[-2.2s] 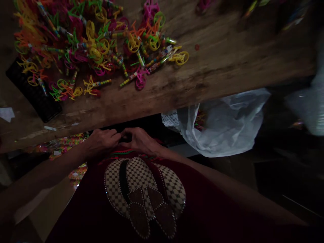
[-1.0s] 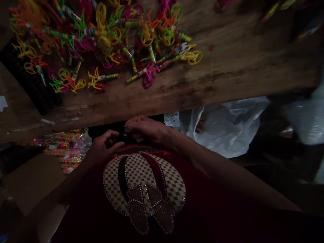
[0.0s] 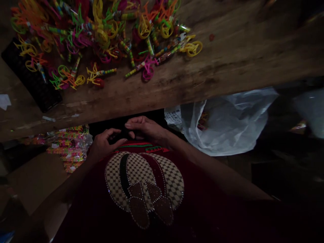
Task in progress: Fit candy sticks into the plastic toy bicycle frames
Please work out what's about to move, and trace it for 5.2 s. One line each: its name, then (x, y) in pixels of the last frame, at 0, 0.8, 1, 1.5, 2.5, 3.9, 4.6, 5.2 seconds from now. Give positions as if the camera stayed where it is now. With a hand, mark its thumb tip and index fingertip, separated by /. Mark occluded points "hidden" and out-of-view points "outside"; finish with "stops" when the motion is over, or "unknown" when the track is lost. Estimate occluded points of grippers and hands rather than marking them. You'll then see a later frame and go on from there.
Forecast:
right hand: (124, 127)/(131, 133) (127, 122)/(135, 126) (128, 122)/(136, 126) (123, 122)/(133, 128) (124, 119)/(126, 123) (138, 139)/(140, 141) (135, 129)/(137, 127) (150, 137)/(145, 139)

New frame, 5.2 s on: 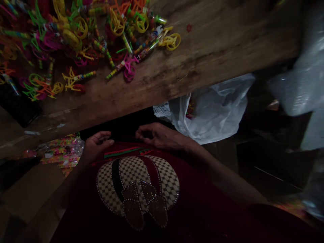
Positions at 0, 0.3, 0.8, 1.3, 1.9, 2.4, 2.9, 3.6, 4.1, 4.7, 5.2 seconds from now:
left hand: (116, 141)/(111, 136) (116, 141)/(112, 135) (117, 141)/(112, 135) (116, 141)/(111, 136) (116, 142)/(111, 136) (115, 145)/(111, 137) (113, 144)/(111, 136) (104, 138)/(105, 133) (101, 138)/(104, 132) (104, 137)/(106, 131) (108, 138)/(109, 132)
right hand: (141, 139)/(137, 142) (133, 141)/(134, 139) (132, 142)/(131, 139) (126, 130)/(124, 134) (130, 140)/(130, 143) (123, 142)/(122, 138) (129, 143)/(134, 144) (116, 135)/(118, 139) (108, 140)/(115, 141) (112, 136)/(117, 138) (108, 141)/(119, 143)

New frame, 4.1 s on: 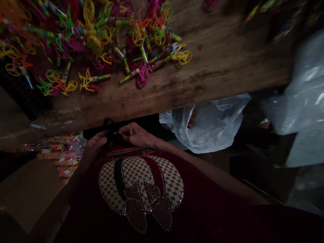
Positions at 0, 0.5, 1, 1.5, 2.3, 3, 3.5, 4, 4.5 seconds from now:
left hand: (108, 138)/(109, 132) (111, 136)/(112, 132) (116, 138)/(115, 133) (116, 139)/(116, 133) (117, 137)/(116, 133) (116, 136)/(116, 133) stops
right hand: (115, 140)/(122, 142) (118, 137)/(123, 139) (115, 141)/(125, 144) (127, 130)/(127, 135) (119, 129)/(115, 128) (118, 126)/(112, 117) (127, 125)/(121, 127) (122, 127)/(116, 130) (128, 116)/(120, 119)

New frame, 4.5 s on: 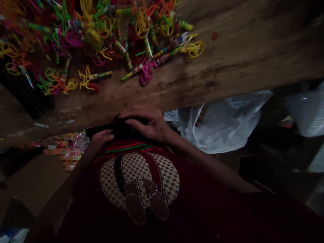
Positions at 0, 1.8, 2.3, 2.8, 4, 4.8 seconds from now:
left hand: (116, 136)/(116, 133) (117, 136)/(116, 134) (120, 136)/(119, 131) (121, 140)/(117, 132) (118, 153)/(117, 138) (116, 156)/(117, 145)
right hand: (129, 117)/(121, 119) (143, 131)/(145, 136) (179, 135)/(180, 141) (161, 132)/(159, 132) (123, 141)/(117, 138) (124, 153)/(119, 147)

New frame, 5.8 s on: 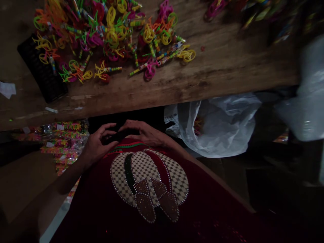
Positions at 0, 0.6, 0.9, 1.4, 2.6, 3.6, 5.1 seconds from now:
pink toy bicycle with candy stick: (150, 69) (150, 69) (150, 69) (150, 69) (150, 69) (146, 44) (169, 38)
left hand: (118, 142)/(115, 126) (117, 142)/(116, 125) (119, 140)/(120, 125) (120, 134)/(119, 120) (92, 113)/(101, 109) (73, 69)/(73, 64) (98, 132)/(100, 129)
right hand: (123, 139)/(117, 134) (118, 142)/(116, 134) (121, 140)/(118, 133) (124, 134)/(119, 130) (156, 104)/(148, 103) (143, 60)/(133, 55) (143, 128)/(141, 127)

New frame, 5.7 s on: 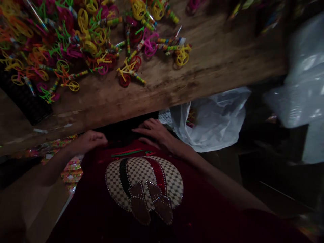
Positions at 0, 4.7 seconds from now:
left hand: (109, 140)/(106, 146) (111, 197)/(111, 194)

